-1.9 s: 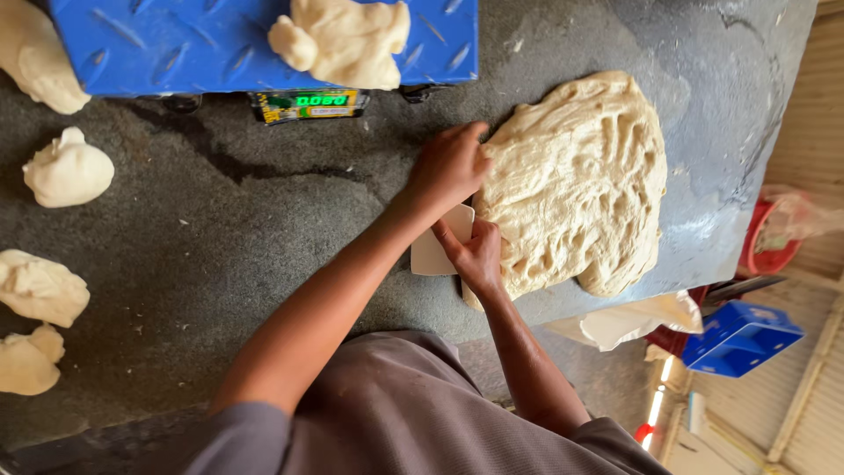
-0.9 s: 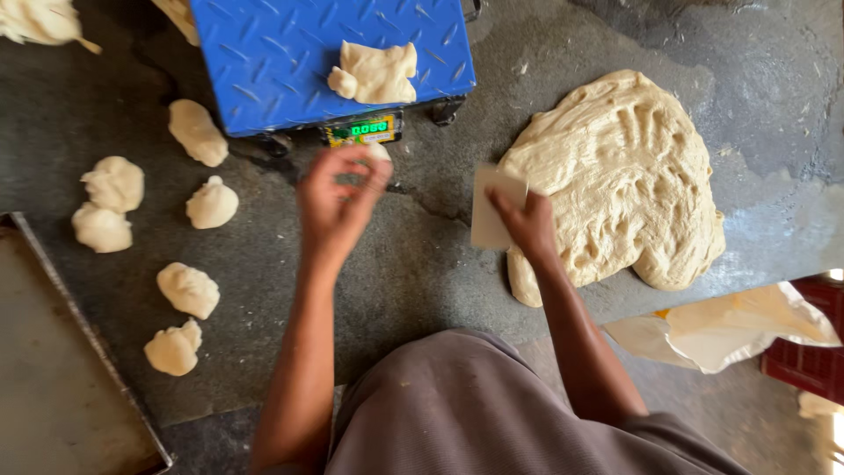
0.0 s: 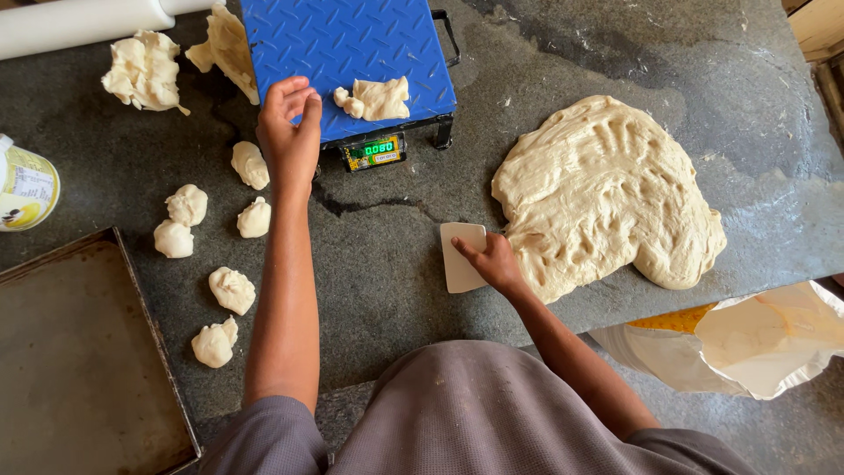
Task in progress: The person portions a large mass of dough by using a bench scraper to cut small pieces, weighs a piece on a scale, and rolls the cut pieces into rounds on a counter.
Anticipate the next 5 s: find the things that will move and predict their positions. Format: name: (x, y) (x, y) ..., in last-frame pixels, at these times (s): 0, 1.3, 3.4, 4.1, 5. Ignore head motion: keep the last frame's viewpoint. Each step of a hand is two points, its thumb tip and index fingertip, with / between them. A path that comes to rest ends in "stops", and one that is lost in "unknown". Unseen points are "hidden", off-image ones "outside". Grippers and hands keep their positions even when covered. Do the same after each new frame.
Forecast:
white plastic bench scraper: (463, 257) (452, 256) (540, 149) (497, 161) (496, 179)
lumpy dough piece: (376, 99) (371, 95) (290, 265) stops
small dough ball: hidden hidden hidden (492, 207) (373, 211)
left hand: (314, 95)/(306, 81) (389, 89)/(360, 96) (399, 232)/(381, 214) (500, 209)/(482, 185) (439, 224)/(426, 186)
right hand: (456, 241)/(468, 251) (445, 241)/(461, 251) (538, 136)/(544, 134) (493, 149)/(504, 149) (494, 180)/(503, 173)

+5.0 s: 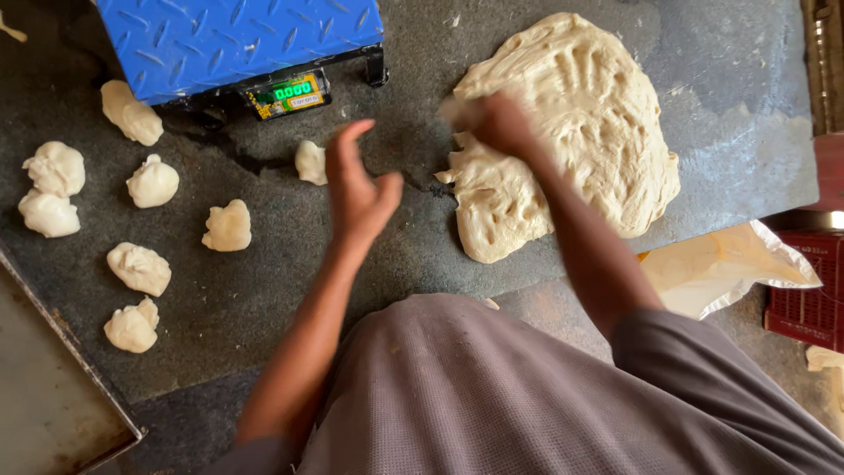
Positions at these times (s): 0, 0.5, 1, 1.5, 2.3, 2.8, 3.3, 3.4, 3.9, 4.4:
white plastic bench scraper: (459, 112) (461, 144) (472, 158) (463, 146) (458, 192) (456, 215) (463, 218) (461, 220) (458, 222) (450, 221)
small dough ball: hidden hidden (427, 203) (338, 209) stops
small dough ball: hidden hidden hidden hidden (440, 232) (430, 233) (361, 209) (354, 211) (282, 240) (282, 240)
left hand: (392, 171)/(374, 127) (460, 189)/(443, 153) (435, 215)/(422, 194) (427, 201)/(408, 161) (445, 248)/(435, 223) (430, 255)/(413, 227) (307, 202)/(350, 191) (306, 207)/(338, 192) (231, 245)/(221, 223) outside
right hand: (457, 114)/(467, 105) (456, 128)/(473, 130) (460, 151)/(472, 154) (454, 150)/(464, 143) (461, 177)/(476, 177) (445, 205)/(457, 204) (458, 203)/(462, 201) (456, 206)/(460, 203) (450, 206)/(457, 204) (439, 206)/(453, 204)

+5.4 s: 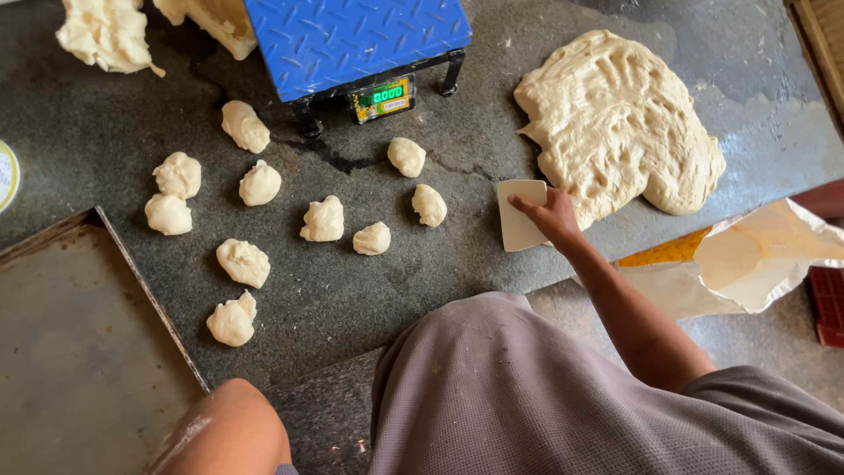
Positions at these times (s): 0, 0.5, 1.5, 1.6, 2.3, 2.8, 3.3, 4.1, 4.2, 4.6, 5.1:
white plastic bench scraper: (522, 214) (522, 210) (573, 200) (567, 203) (532, 208) (521, 203) (521, 205) (514, 213) (510, 215) (451, 259) (387, 280)
small dough ball: (429, 205) (429, 205) (362, 197) (360, 199) (375, 198) (359, 198) (388, 223) (324, 301) (324, 280) stops
left hand: (289, 240)/(270, 201) (402, 177)/(387, 158) (387, 211)/(357, 183) (387, 205)/(360, 182) (518, 229)/(512, 226) (349, 189)/(335, 197) (374, 216)/(374, 224) (317, 271)/(295, 282) (342, 253)/(321, 257) (453, 247)/(443, 236) (445, 204)/(426, 188)
right hand: (512, 200)/(522, 197) (515, 194)/(522, 195) (567, 186)/(568, 183) (562, 188)/(566, 187) (528, 194)/(537, 194) (517, 188)/(519, 189) (516, 189)/(519, 191) (506, 198)/(510, 201) (503, 202)/(508, 203) (518, 208)/(514, 184) (723, 146)/(733, 145)

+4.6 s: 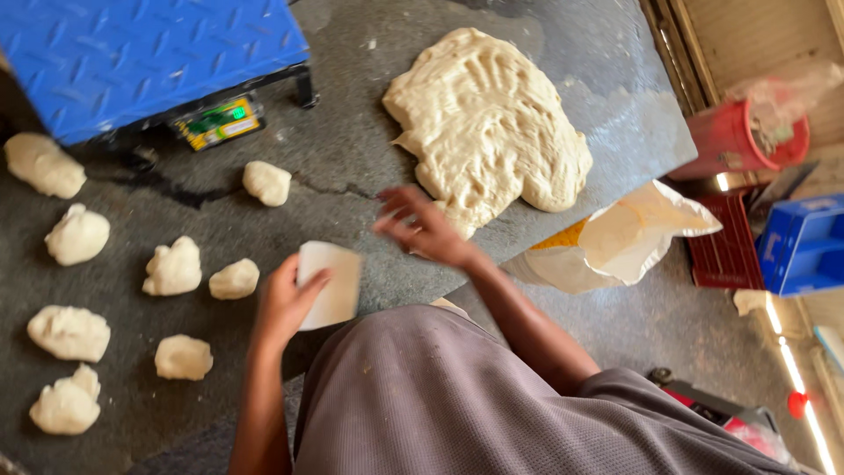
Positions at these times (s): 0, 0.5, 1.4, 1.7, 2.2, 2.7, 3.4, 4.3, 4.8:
white plastic bench scraper: (330, 284) (263, 315) (263, 315) (263, 315) (263, 315) (250, 285) (308, 294) stops
large mass of dough: (485, 129) (485, 129) (473, 127) (461, 132) (422, 140) (420, 139) (450, 136) stops
small dough ball: (233, 280) (233, 280) (233, 280) (233, 280) (233, 280) (233, 280) (236, 238) (270, 266) (273, 287)
left hand: (326, 274)/(317, 261) (308, 231)/(285, 213) (439, 121)/(428, 97) (424, 126)/(395, 98) (391, 196)/(360, 158) (257, 289)/(216, 275) (276, 246)/(240, 227) (270, 271)/(254, 256) (241, 273)/(247, 257)
right hand: (389, 227)/(386, 198) (586, 140)/(597, 136) (479, 127)/(451, 90) (504, 71)/(470, 16) (400, 190)/(401, 153) (407, 227)/(408, 198) (311, 182)/(306, 166) (273, 299)/(256, 294) (249, 289)/(210, 251)

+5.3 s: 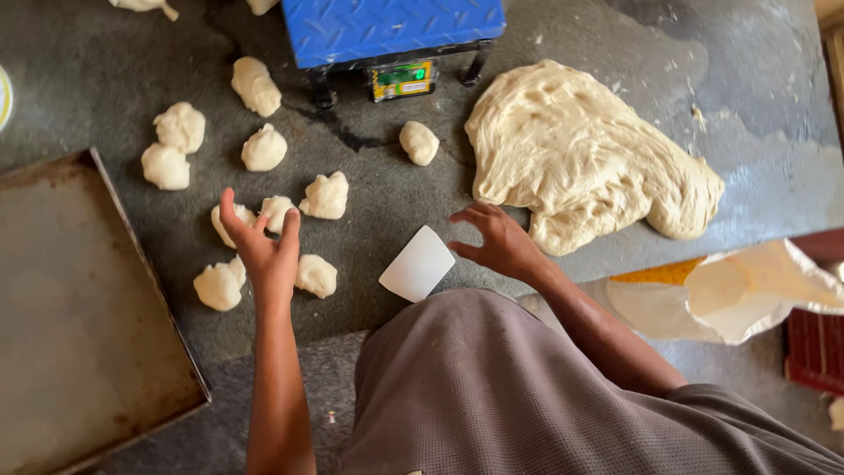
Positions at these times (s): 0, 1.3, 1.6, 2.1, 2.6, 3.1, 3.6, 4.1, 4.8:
white plastic bench scraper: (417, 264) (431, 252) (441, 263) (527, 194) (529, 195) (535, 189) (545, 176) (458, 94) (499, 122)
large mass of dough: (583, 156) (583, 156) (583, 156) (583, 156) (583, 156) (583, 156) (566, 160) (599, 161) (599, 161)
small dough ball: (418, 142) (418, 142) (418, 142) (421, 142) (392, 158) (323, 135) stops
left hand: (295, 209)/(229, 183) (435, 278)/(414, 225) (456, 240)/(441, 235) (444, 151)/(408, 119) (397, 154)/(365, 119) (445, 182)/(433, 160) (441, 200)/(440, 189) (475, 140)/(451, 104) (469, 176)/(455, 161)
right hand: (451, 248)/(451, 218) (495, 249)/(506, 199) (488, 250)/(494, 211) (544, 189)/(537, 184) (549, 189)/(542, 189) (563, 184)/(546, 182) (548, 168)/(548, 162) (458, 104)/(466, 91) (487, 121)/(498, 125)

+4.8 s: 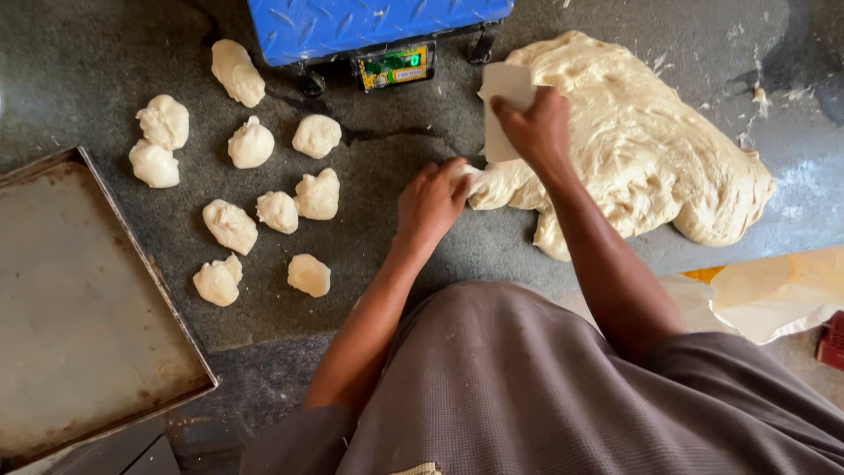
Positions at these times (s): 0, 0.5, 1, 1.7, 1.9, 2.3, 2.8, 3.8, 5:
white plastic bench scraper: (506, 112) (465, 177) (486, 126) (474, 193) (503, 173) (583, 137) (496, 133) (510, 187) (546, 73)
small dough ball: (468, 178) (440, 195) (367, 150) stops
small dough ball: hidden hidden hidden (466, 223) (449, 223) (364, 219) stops
small dough ball: hidden hidden hidden hidden hidden hidden hidden (478, 227) (439, 233)
left hand: (472, 175)/(457, 156) (446, 205)/(428, 186) (482, 182)/(472, 139) (472, 236)/(462, 207) (456, 236)/(439, 197) (423, 209)/(413, 185) (516, 181)/(488, 132) (484, 242)/(465, 217) (518, 115)/(502, 72)
right hand: (493, 110)/(507, 112) (465, 167)/(490, 158) (480, 123)/(497, 115) (476, 188)/(501, 182) (499, 165)/(517, 164) (576, 134)/(591, 114) (490, 132)/(500, 119) (494, 185)/(513, 184) (526, 54)/(556, 38)

